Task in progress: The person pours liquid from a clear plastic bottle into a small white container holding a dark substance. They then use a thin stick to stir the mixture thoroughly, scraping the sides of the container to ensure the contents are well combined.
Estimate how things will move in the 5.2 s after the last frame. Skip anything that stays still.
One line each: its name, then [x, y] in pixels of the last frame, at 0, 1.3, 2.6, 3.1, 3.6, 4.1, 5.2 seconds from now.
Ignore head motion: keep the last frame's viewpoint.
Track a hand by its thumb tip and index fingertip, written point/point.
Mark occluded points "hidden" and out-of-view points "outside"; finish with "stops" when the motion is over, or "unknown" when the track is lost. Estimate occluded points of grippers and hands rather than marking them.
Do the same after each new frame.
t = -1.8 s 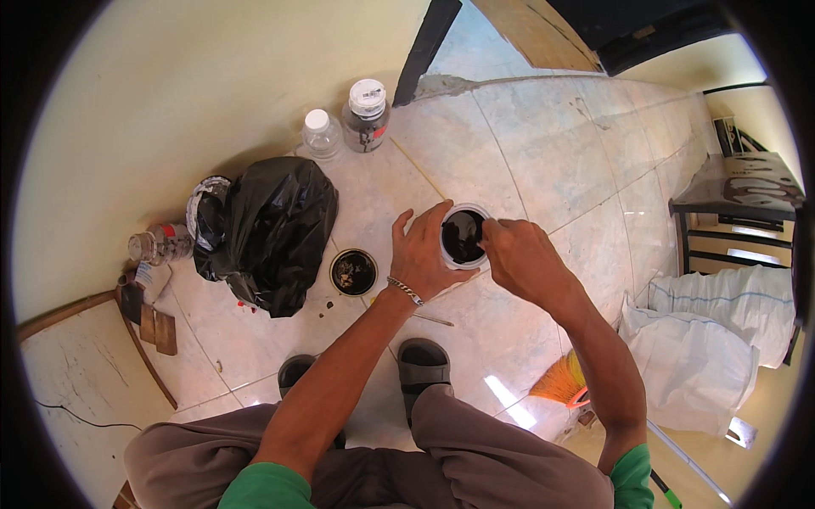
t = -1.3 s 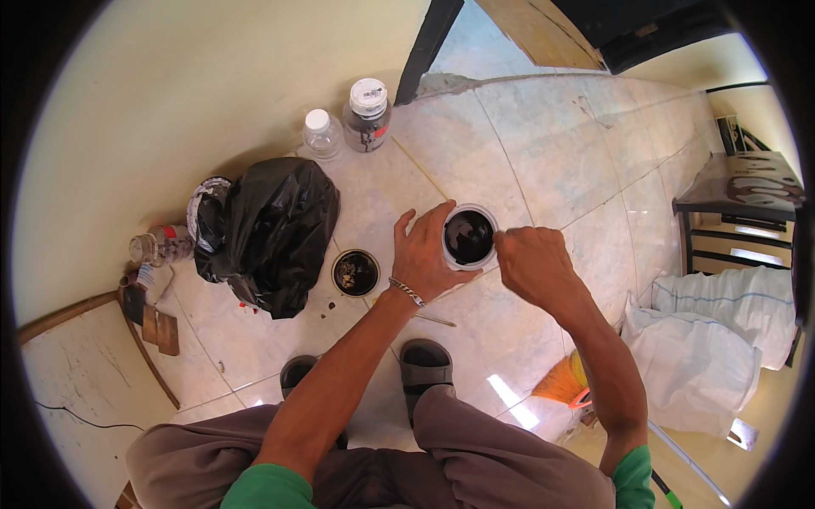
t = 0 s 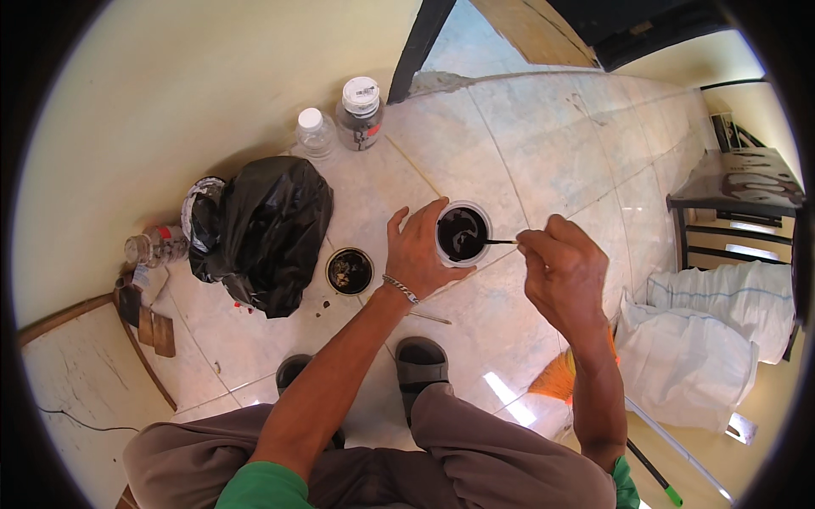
thin stirring stick with dark coating: [502, 242] [541, 243] [555, 252] [539, 253] [497, 247] [511, 242] [467, 236]
right hand: [534, 247]/[529, 246] [607, 260]/[610, 248] [621, 282]/[627, 273] [600, 278]/[602, 269] [525, 257]/[524, 250] [565, 264]/[564, 255] [480, 243]/[480, 245]

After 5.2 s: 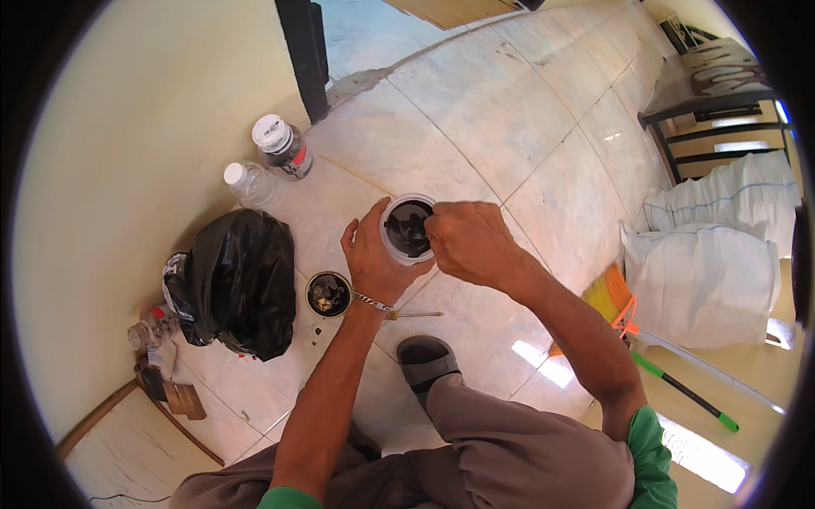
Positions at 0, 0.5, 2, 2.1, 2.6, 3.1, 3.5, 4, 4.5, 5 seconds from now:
thin stirring stick with dark coating: [422, 228] [417, 215] [434, 213] [414, 226] [414, 226] [413, 224] [434, 217] [436, 218] [433, 226] [424, 229]
right hand: [437, 230]/[438, 232] [433, 211]/[441, 215] [438, 214]/[440, 217] [432, 224]/[438, 229] [429, 227]/[435, 234] [426, 226]/[433, 232] [444, 214]/[448, 219] [442, 216]/[444, 219] [439, 224]/[443, 226] [437, 228]/[445, 232]

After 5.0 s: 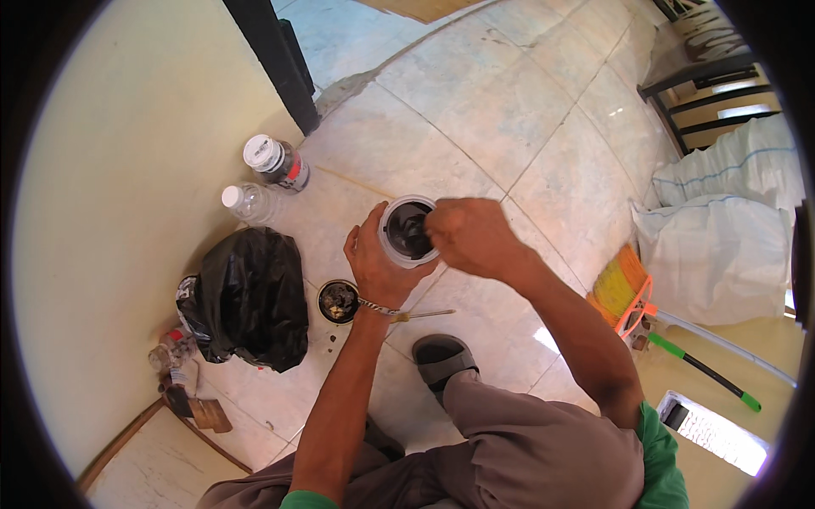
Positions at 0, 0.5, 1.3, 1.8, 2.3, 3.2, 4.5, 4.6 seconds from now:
thin stirring stick with dark coating: [423, 230] [416, 231] [429, 228] [415, 231] [411, 228] [433, 229] [411, 226] [433, 213]

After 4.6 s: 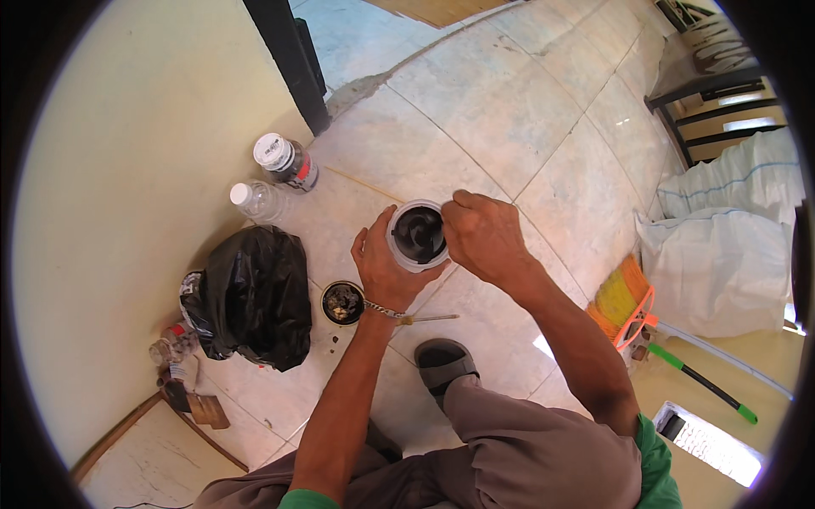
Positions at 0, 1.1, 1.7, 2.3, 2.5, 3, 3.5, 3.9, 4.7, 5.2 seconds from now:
thin stirring stick with dark coating: [441, 218] [428, 216] [414, 225] [431, 224] [427, 228] [417, 238] [436, 241] [428, 233] [421, 232] [423, 227]
right hand: [444, 227]/[446, 230] [443, 226]/[443, 227] [433, 235]/[433, 234] [438, 236]/[440, 234] [431, 238]/[431, 237] [435, 242]/[439, 241] [448, 230]/[453, 236] [449, 233]/[448, 231] [446, 236]/[445, 236] [444, 232]/[441, 232]

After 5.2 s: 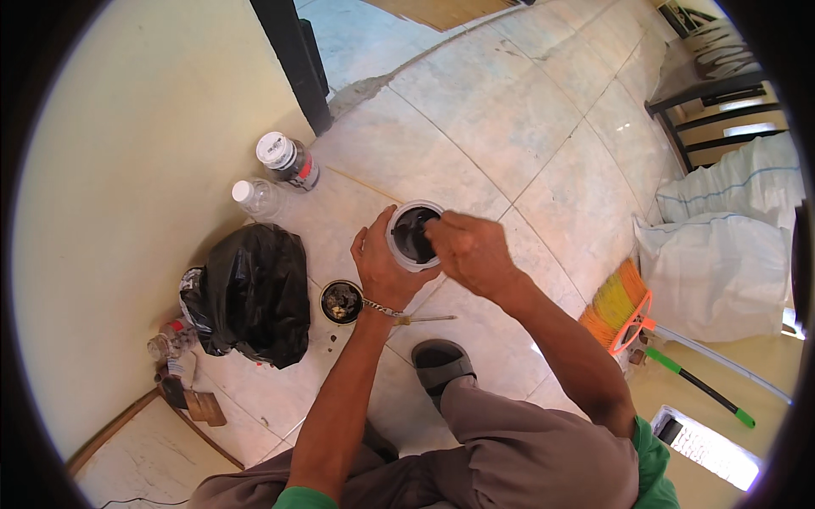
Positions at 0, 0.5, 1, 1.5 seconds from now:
thin stirring stick with dark coating: [423, 228] [437, 227] [444, 224] [433, 233]
right hand: [443, 233]/[441, 233] [450, 227]/[449, 227] [445, 230]/[444, 231] [462, 239]/[451, 235]

